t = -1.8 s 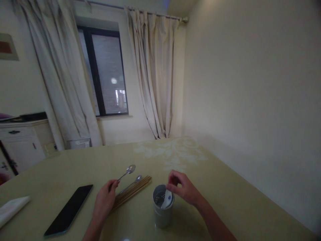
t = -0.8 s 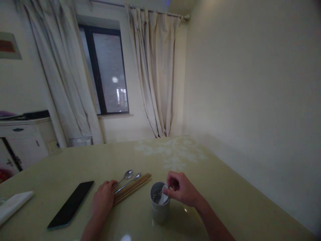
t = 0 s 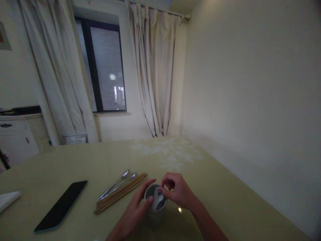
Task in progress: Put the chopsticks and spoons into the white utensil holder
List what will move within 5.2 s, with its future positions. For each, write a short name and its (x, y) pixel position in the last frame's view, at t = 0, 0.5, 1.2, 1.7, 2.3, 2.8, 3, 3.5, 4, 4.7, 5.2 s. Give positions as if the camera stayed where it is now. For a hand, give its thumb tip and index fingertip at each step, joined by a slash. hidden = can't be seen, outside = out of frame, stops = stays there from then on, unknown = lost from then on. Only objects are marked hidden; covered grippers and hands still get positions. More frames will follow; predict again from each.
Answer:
white ceramic spoon: (157, 199) (161, 173) (120, 173) (110, 180) stops
wooden chopstick: hidden hidden hidden hidden hidden (140, 182) (152, 184) (170, 164) (166, 176) (158, 182) (158, 182)
wooden chopstick: hidden hidden hidden hidden hidden hidden hidden hidden hidden (137, 188) (163, 173)
left hand: (151, 194)/(154, 182) (139, 184)/(151, 184) (113, 174)/(115, 174) (101, 181)/(104, 183) (129, 189)/(130, 192) (140, 185)/(140, 188) (151, 188)/(151, 189) (134, 181)/(135, 179) (131, 187)/(132, 188) (142, 185)/(143, 186) (136, 180)/(139, 178)
right hand: (159, 189)/(162, 189) (170, 165)/(171, 170) (158, 173)/(160, 177) (160, 174)/(162, 178) (160, 173)/(161, 177) (156, 178)/(156, 181) (153, 182)/(152, 182) (181, 160)/(179, 157) (170, 167)/(168, 162) (156, 176)/(154, 180) (175, 163)/(173, 164)

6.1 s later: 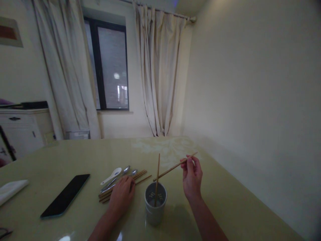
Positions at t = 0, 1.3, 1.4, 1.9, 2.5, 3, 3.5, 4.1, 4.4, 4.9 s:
wooden chopstick: (175, 167) (161, 178) (161, 178) (161, 178) (161, 178) (161, 178) (161, 178) hidden hidden hidden
wooden chopstick: (136, 183) (154, 181) (157, 177) (188, 166) (158, 178) (158, 178) (158, 178) hidden hidden hidden
wooden chopstick: hidden hidden hidden hidden (143, 181) (191, 159) (171, 175) (159, 178) hidden hidden
wooden chopstick: hidden hidden hidden hidden hidden hidden hidden (138, 186) (153, 178) (183, 167)
left hand: (133, 183)/(134, 186) (150, 187)/(155, 183) (148, 185)/(153, 181) (129, 183)/(130, 186) (144, 182)/(149, 179) (128, 176)/(133, 174) (126, 183)/(128, 185) (143, 182)/(144, 185) (147, 183)/(149, 185) (126, 181)/(127, 183)
right hand: (189, 158)/(187, 158) (158, 171)/(156, 175) (162, 168)/(160, 172) (198, 156)/(196, 152) (161, 169)/(159, 173) (200, 156)/(197, 158) (175, 164)/(173, 163) (156, 175)/(157, 178) (163, 169)/(162, 171) (193, 157)/(192, 156)

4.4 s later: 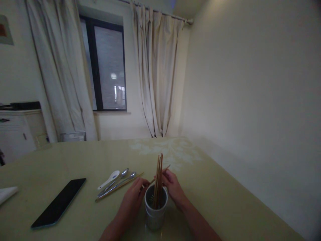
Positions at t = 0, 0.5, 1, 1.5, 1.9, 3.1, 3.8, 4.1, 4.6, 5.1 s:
white utensil holder: (156, 207) (156, 207) (156, 207) (156, 207) (156, 207) (156, 196) (156, 197) (154, 196) stops
small long-handled metal spoon: (119, 184) (119, 184) (119, 184) (119, 184) (119, 184) (119, 184) (119, 184) (119, 184) (144, 181) (188, 164)
wooden chopstick: (153, 181) (183, 169) (165, 201) (165, 201) (165, 201) (165, 201) hidden hidden hidden hidden
wooden chopstick: (120, 187) (120, 187) (130, 182) (152, 182) (164, 172) (166, 171) (162, 171) (164, 175) stops
bunch of wooden chopsticks: hidden hidden hidden (151, 193) (151, 193) (151, 193) (156, 170) (158, 173) stops
left hand: (147, 186)/(149, 188) (125, 184)/(126, 186) (126, 184)/(129, 186) (148, 185)/(150, 187) (136, 205)/(148, 187) (161, 202)/(149, 174) (159, 201)/(160, 179) (128, 179)/(130, 174) (140, 184)/(143, 185) (144, 182)/(149, 176)
right hand: (163, 171)/(162, 173) (194, 158)/(192, 157) (155, 183)/(158, 191) (153, 178)/(152, 182) (167, 167)/(166, 171) (173, 166)/(165, 167) (162, 172)/(160, 171) (167, 168)/(162, 170) (159, 175)/(156, 177) (195, 158)/(193, 158)

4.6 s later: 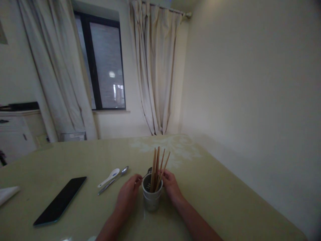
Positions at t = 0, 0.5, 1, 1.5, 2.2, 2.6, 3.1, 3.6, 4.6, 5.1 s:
white utensil holder: (152, 193) (152, 193) (156, 193) (157, 194) (157, 194) (157, 194) (157, 194) (157, 194) (152, 189) (170, 171)
white ceramic spoon: (110, 177) (110, 177) (110, 177) (110, 177) (110, 177) (110, 177) (120, 177) (148, 179) (189, 156) (189, 156)
large metal spoon: (115, 179) (115, 179) (115, 179) (119, 176) (148, 180) (187, 160) (194, 153) stops
small long-handled metal spoon: (142, 179) (186, 161) (165, 173) (190, 148) stops
left hand: (139, 181)/(143, 182) (143, 180)/(148, 174) (150, 183)/(157, 176) (120, 178)/(121, 176) (148, 182)/(151, 181) (115, 178)/(117, 172) (121, 179)/(122, 179) (149, 183)/(150, 177) (157, 198)/(155, 177) (148, 193)/(146, 174)
right hand: (158, 172)/(155, 174) (193, 155)/(192, 155) (167, 165)/(166, 162) (171, 162)/(171, 166) (157, 171)/(156, 174) (197, 155)/(195, 157) (172, 162)/(170, 163) (157, 172)/(156, 177) (157, 179)/(162, 166) (165, 169)/(172, 161)

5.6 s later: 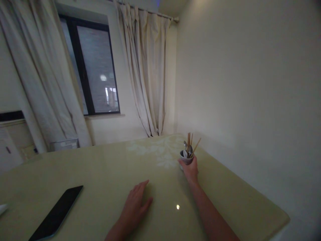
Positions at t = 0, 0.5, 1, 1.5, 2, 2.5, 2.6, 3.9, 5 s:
white utensil holder: (186, 161) (186, 161) (186, 161) (186, 161) (186, 161) (186, 161) (186, 160) (156, 200) (157, 206)
large metal spoon: (190, 151) (190, 151) (190, 151) (190, 151) (190, 151) (190, 151) (190, 151) (190, 151) (156, 188)
small long-handled metal spoon: (186, 147) (186, 147) (186, 147) (186, 147) (186, 147) (186, 147) (186, 147) (186, 147) (145, 190)
left hand: (148, 197)/(148, 182) (154, 203)/(159, 194) (156, 210)/(163, 206) (156, 210)/(164, 206) (155, 203)/(158, 203) (147, 191)/(141, 203) (148, 193)/(142, 204) (147, 191)/(149, 179) (151, 190)/(147, 192)
right hand: (179, 158)/(190, 153) (144, 199)/(143, 182) (139, 225)/(138, 197) (139, 228)/(140, 198) (150, 194)/(145, 181) (181, 156)/(195, 157) (179, 158)/(194, 156) (157, 170)/(155, 177) (153, 181)/(151, 177)

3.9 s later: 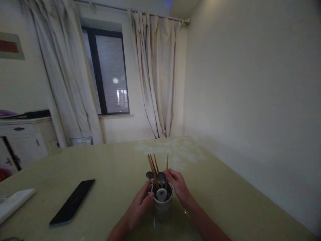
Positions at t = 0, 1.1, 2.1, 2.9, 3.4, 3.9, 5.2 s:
white utensil holder: (162, 202) (164, 208) (164, 208) (164, 208) (163, 211) hidden (161, 207)
large metal spoon: (161, 181) (162, 189) (162, 193) (173, 193) stops
small long-handled metal spoon: (151, 179) (152, 190) (156, 189) (176, 194) (176, 194) (176, 194) hidden
bunch of wooden chopsticks: (155, 172) (155, 172) (155, 172) (158, 175) (157, 175) (146, 173) (127, 178)
left hand: (153, 192)/(156, 180) (158, 191)/(153, 192) (155, 190)/(156, 192) (168, 192)/(166, 177) (169, 187)/(167, 178) (152, 169)/(153, 170) (117, 183)/(124, 175)
right hand: (164, 171)/(162, 178) (160, 182)/(158, 178) (157, 188)/(155, 186) (160, 183)/(158, 175) (164, 179)/(155, 179) unknown

